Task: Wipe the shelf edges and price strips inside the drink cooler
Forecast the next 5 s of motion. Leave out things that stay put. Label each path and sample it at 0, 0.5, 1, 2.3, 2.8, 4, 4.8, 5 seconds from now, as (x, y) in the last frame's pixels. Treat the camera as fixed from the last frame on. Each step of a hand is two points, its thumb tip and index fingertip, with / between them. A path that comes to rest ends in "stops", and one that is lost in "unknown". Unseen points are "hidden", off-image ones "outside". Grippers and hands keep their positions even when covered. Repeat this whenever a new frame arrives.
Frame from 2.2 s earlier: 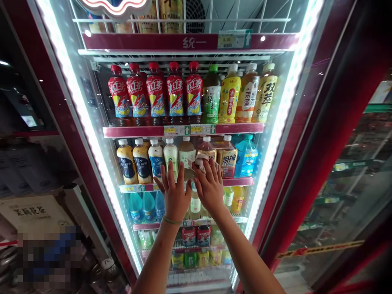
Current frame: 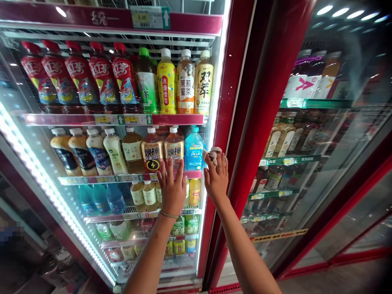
small white cleaning cloth: (214, 154) (208, 169) (197, 165) (207, 170) (200, 162) (204, 162) (207, 162) (188, 169)
left hand: (183, 177)/(183, 160) (182, 179)/(181, 165) (180, 180)/(180, 167) (180, 181)/(180, 168) (179, 181)/(180, 168) (179, 182)/(181, 169) (176, 182)/(177, 169) (171, 181)/(171, 167)
right hand: (204, 170)/(206, 158) (201, 177)/(203, 165) (190, 180)/(190, 168) (195, 177)/(202, 165) (190, 178)/(194, 164) (201, 177)/(196, 167) (201, 176)/(198, 166) (190, 179)/(185, 170)

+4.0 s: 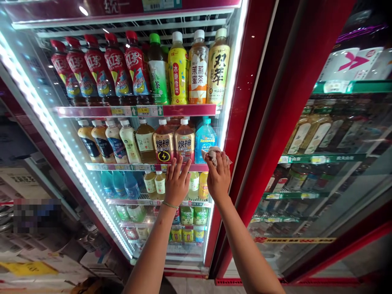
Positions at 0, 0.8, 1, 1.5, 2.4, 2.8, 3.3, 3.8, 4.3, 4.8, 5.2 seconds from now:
small white cleaning cloth: (215, 155) (218, 155) (197, 161) (197, 151) (196, 161) (188, 165) (172, 161) (171, 155) (172, 163) (148, 162) (146, 159)
left hand: (188, 173)/(190, 160) (186, 174)/(186, 160) (180, 172)/(180, 159) (173, 170)/(173, 159) (162, 170)/(161, 160) (160, 171)/(156, 159) (153, 170)/(152, 159) (147, 170)/(145, 160) (145, 171)/(144, 160) (135, 169)/(135, 158) (132, 171)/(133, 159)
right hand: (211, 170)/(206, 159) (211, 170)/(208, 159) (200, 172)/(194, 162) (195, 167)/(189, 156) (191, 167)/(189, 157) (188, 169)/(182, 161) (173, 171)/(166, 163) (172, 164)/(167, 156) (168, 171)/(165, 161) (153, 170)/(148, 164) (149, 168)/(144, 161)

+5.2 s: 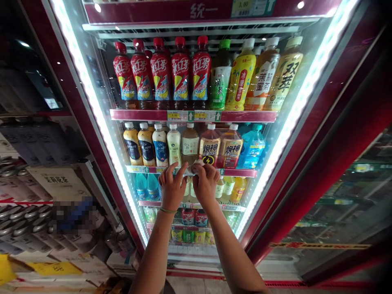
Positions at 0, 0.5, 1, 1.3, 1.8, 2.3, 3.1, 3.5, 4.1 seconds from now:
small white cleaning cloth: (198, 164) (197, 160) (194, 162) (185, 167) (191, 159) (200, 158) (177, 155) (177, 155) (171, 157)
left hand: (183, 176)/(186, 164) (176, 175)/(175, 164) (171, 174)/(167, 161) (168, 172)/(166, 159) (165, 173)/(163, 159) (165, 172)/(161, 158) (161, 173)/(155, 156) (157, 173)/(151, 156) (158, 173)/(146, 155)
right hand: (200, 174)/(197, 167) (196, 172)/(192, 162) (191, 169)/(187, 164) (185, 173)/(180, 166) (191, 168)/(188, 154) (195, 167)/(193, 155) (177, 166)/(167, 156) (175, 166)/(165, 156) (170, 167)/(158, 158)

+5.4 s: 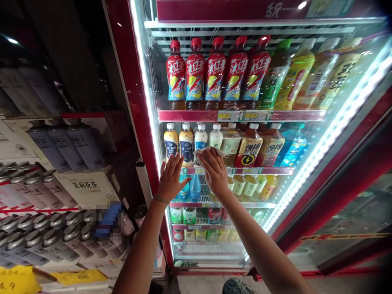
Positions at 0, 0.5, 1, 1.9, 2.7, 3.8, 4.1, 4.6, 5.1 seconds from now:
small white cleaning cloth: (205, 153) (205, 157) (218, 162) (297, 154) (326, 158) (288, 158) (260, 159) (243, 160) (214, 160)
left hand: (190, 177)/(182, 158) (190, 177)/(183, 157) (201, 175)/(196, 157) (269, 171)/(272, 152) (271, 169)/(270, 152) (248, 170)/(250, 155) (220, 169)/(219, 155) (203, 168)/(198, 155) (191, 170)/(184, 158)
right hand: (207, 166)/(202, 156) (204, 170)/(196, 160) (224, 170)/(218, 163) (294, 166)/(302, 158) (318, 171)/(325, 164) (279, 169)/(289, 160) (253, 168)/(257, 158) (240, 173)/(239, 166) (215, 169)/(209, 160)

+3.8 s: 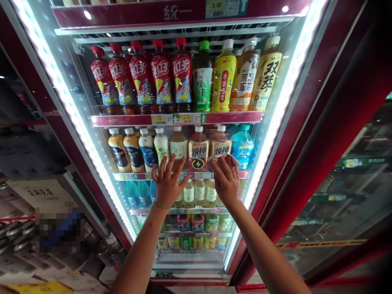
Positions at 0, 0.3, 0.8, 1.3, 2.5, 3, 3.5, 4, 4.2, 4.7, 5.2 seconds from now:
small white cleaning cloth: (222, 161) (192, 162) (179, 164) (145, 164) (108, 170) (119, 170) (152, 177) (169, 180) (189, 177) (211, 181) (257, 173)
left hand: (187, 174)/(184, 158) (159, 174)/(152, 159) (141, 173)/(130, 159) (128, 175)/(118, 162) (115, 202)/(106, 187) (117, 211)/(112, 197) (130, 204)/(123, 190) (151, 198)/(147, 184) (159, 196)/(156, 182) (184, 193)/(184, 178) (199, 192)/(201, 179)
right hand: (219, 173)/(217, 164) (190, 172)/(184, 162) (180, 177)/(168, 170) (151, 173)/(133, 165) (114, 177)/(91, 172) (124, 182)/(105, 175) (151, 187)/(138, 180) (171, 188)/(158, 182) (188, 187)/(179, 180) (210, 188)/(202, 181) (244, 185)/(246, 176)

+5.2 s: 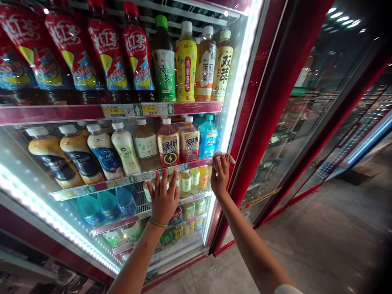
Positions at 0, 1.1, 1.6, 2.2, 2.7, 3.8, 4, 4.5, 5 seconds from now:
small white cleaning cloth: (223, 158) (230, 157) (231, 161) (228, 175) (230, 170) (203, 173) (204, 176) (178, 184) (169, 189)
left hand: (175, 187)/(176, 173) (176, 186)/(177, 175) (179, 186)/(181, 179) (184, 189)/(183, 183) (182, 190)/(179, 179) (169, 192)/(171, 181) (169, 192)/(171, 181) (157, 192)/(160, 181) (140, 200)/(143, 188)
right hand: (214, 170)/(215, 162) (225, 169)/(229, 160) (226, 166)/(226, 161) (224, 176)/(222, 170) (222, 173)/(222, 163) (199, 180)/(197, 169) (196, 182)/(192, 172) (177, 189)/(171, 181) (165, 194)/(156, 187)

